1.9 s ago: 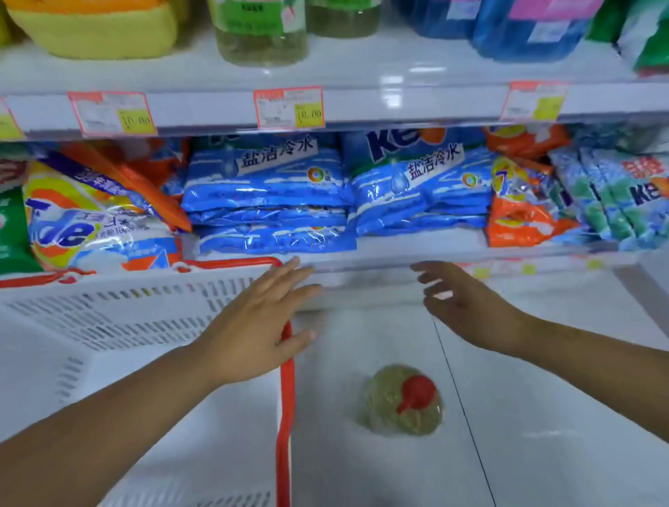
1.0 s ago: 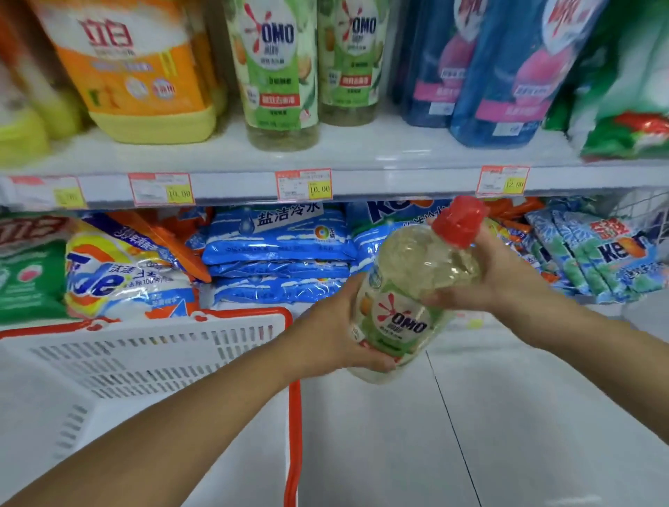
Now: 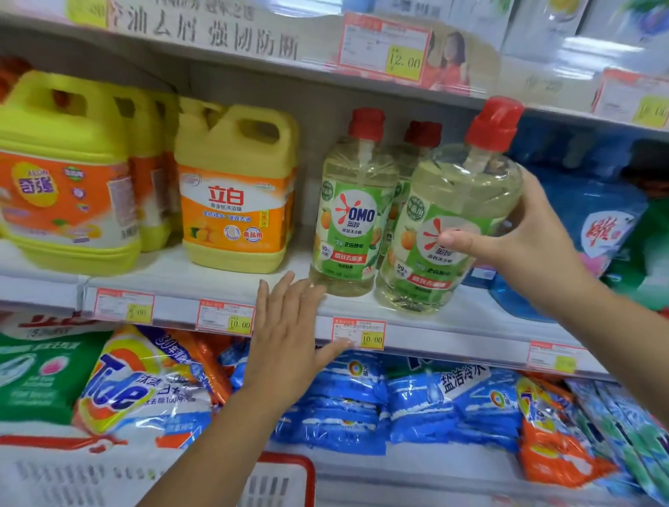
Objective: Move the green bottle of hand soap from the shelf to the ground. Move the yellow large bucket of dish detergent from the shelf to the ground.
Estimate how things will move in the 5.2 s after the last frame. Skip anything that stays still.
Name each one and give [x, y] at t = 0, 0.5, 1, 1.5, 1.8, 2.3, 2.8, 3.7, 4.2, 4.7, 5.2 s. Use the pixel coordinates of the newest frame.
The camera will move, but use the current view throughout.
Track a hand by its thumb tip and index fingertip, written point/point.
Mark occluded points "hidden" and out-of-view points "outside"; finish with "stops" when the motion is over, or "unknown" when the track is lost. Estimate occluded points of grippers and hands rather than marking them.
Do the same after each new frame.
green OMO soap bottle with red pump: [447, 220] [432, 226] [430, 209] stops
yellow Liby detergent jug with yellow pump: [235, 190] [235, 190] [235, 190] [247, 193] [217, 199] [322, 311] [422, 422] [470, 461] [459, 486] outside outside
left hand: [352, 336]/[319, 294] [350, 335]/[320, 293] [287, 310]/[280, 271] [213, 308]/[196, 265] [198, 292]/[156, 236] [269, 427]/[280, 339] outside/[384, 445] outside/[392, 404] outside/[390, 469] outside/[335, 493] outside/[334, 443]
right hand: [441, 239]/[473, 165] [433, 227]/[467, 193] [364, 233]/[374, 205] [227, 165]/[282, 126] [196, 206]/[234, 139] [351, 322]/[360, 216] [518, 377]/[505, 333] [614, 474]/[549, 385] [533, 459]/[510, 430] outside outside

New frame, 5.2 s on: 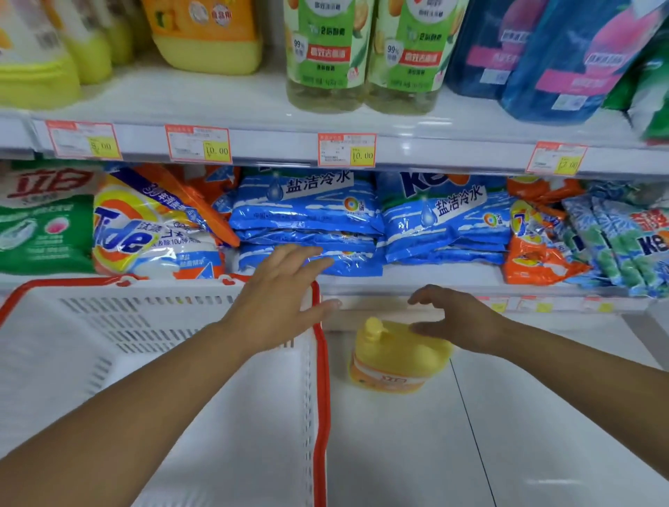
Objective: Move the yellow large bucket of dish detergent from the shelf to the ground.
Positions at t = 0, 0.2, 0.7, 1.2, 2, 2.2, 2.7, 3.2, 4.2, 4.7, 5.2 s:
yellow Liby detergent jug with yellow pump: [204, 29] [204, 29] [204, 29] outside [287, 74] [355, 155] [413, 206] [429, 220] [339, 170] outside outside
left hand: [338, 301]/[331, 258] [263, 157]/[247, 120] [176, 114]/[159, 87] [182, 120]/[157, 88] [256, 220]/[251, 148] [318, 265]/[308, 200] [367, 296]/[353, 209] [373, 304]/[349, 185] [314, 268]/[300, 204] [117, 54]/outside [163, 125]/[136, 87]
right hand: [410, 329]/[410, 308] [362, 192]/[354, 175] [176, 7]/outside outside [312, 149]/[336, 31] [375, 207]/[409, 82] [505, 130]/[479, 103] [517, 203]/[489, 123] [378, 93]/[401, 58] [132, 27]/outside [175, 2]/outside

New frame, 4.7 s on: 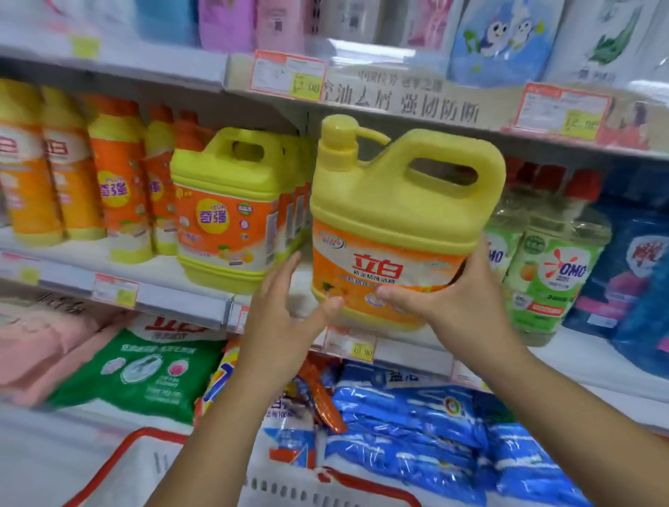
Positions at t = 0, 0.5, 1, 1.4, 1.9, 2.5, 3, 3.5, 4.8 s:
yellow Liby detergent jug with yellow pump: outside outside outside outside outside outside [430, 308] [365, 233] [361, 219]
yellow Liby detergent jug with yellow pump: [397, 230] [368, 226] [363, 213] [360, 223] stops
left hand: [342, 297]/[301, 248] [330, 327]/[313, 292] [330, 328]/[315, 296] [382, 404]/[380, 354] outside outside/[513, 493] [413, 383]/[380, 291] [335, 299]/[291, 239] [202, 290]/[159, 235]
right hand: [376, 297]/[430, 222] [359, 247]/[407, 216] [356, 236]/[392, 212] [418, 290]/[422, 265] outside outside/[618, 501] [425, 396]/[452, 307] [350, 277]/[386, 229] [267, 237]/[293, 195]

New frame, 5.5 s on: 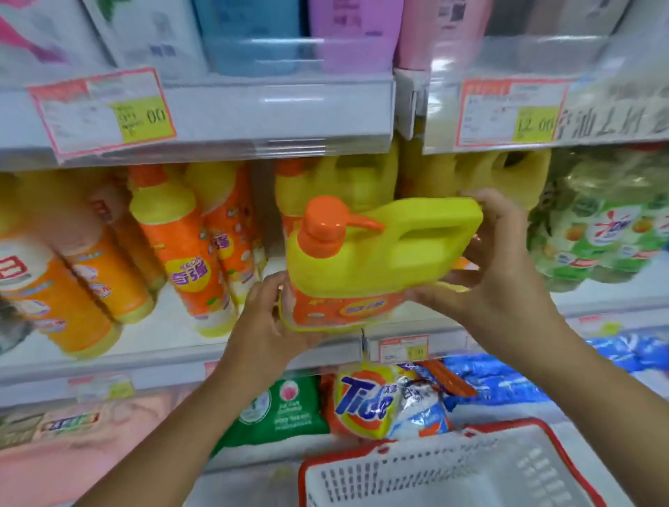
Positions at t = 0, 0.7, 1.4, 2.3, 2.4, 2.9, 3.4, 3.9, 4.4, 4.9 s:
yellow Keon detergent jug with orange pump: [366, 267] [484, 459] outside outside outside outside stops
yellow Keon detergent jug with orange pump: [340, 183] [340, 183] [340, 183] [340, 183] [340, 183] [340, 183] [340, 183] [340, 183] [340, 211] [376, 266]
left hand: [338, 335]/[308, 274] outside/[425, 432] outside/[416, 464] outside outside outside [312, 380]/[296, 311] [323, 349]/[297, 297] [332, 292]/[306, 245] [324, 333]/[302, 284]
right hand: [404, 296]/[456, 204] [653, 469]/[584, 410] outside/[545, 462] outside/[248, 506] outside outside/[266, 497] [360, 386]/[362, 338] [378, 335]/[394, 284] [336, 267]/[374, 222] [340, 336]/[382, 277]

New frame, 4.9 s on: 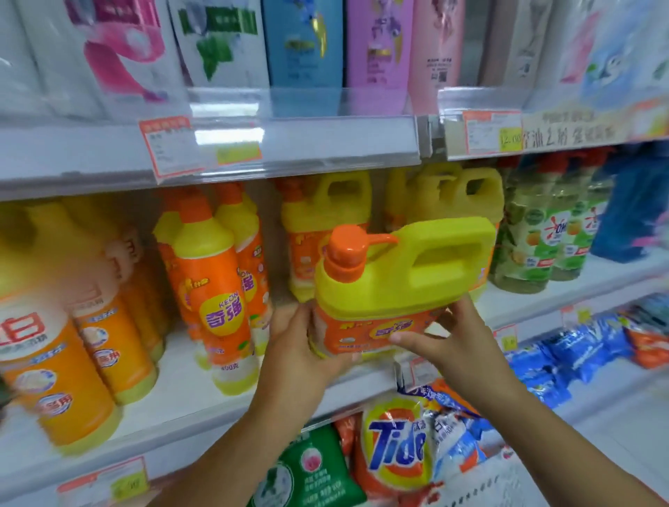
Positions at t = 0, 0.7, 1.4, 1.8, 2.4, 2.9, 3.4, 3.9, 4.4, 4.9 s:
yellow Keon detergent jug with orange pump: [392, 287] outside outside hidden hidden outside outside hidden hidden hidden
yellow Keon detergent jug with orange pump: [326, 214] [326, 214] [326, 214] [326, 214] [326, 214] [326, 214] [326, 214] [326, 214] [326, 214] [331, 244]
left hand: [364, 357]/[337, 307] outside outside outside unknown

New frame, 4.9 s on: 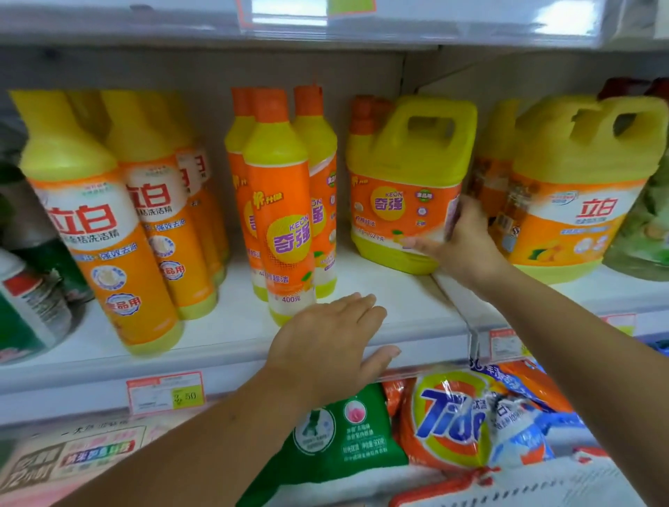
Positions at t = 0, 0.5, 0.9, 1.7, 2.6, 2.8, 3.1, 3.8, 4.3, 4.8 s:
yellow Keon detergent jug with orange pump: [408, 188] [411, 200] [547, 243] hidden hidden hidden hidden outside outside outside
left hand: [389, 344]/[373, 316] [392, 348]/[377, 320] [413, 356]/[369, 270] outside outside outside outside outside outside [342, 472]/[347, 387]
right hand: [397, 243]/[438, 202] [401, 225]/[433, 185] [543, 321]/[570, 214] unknown

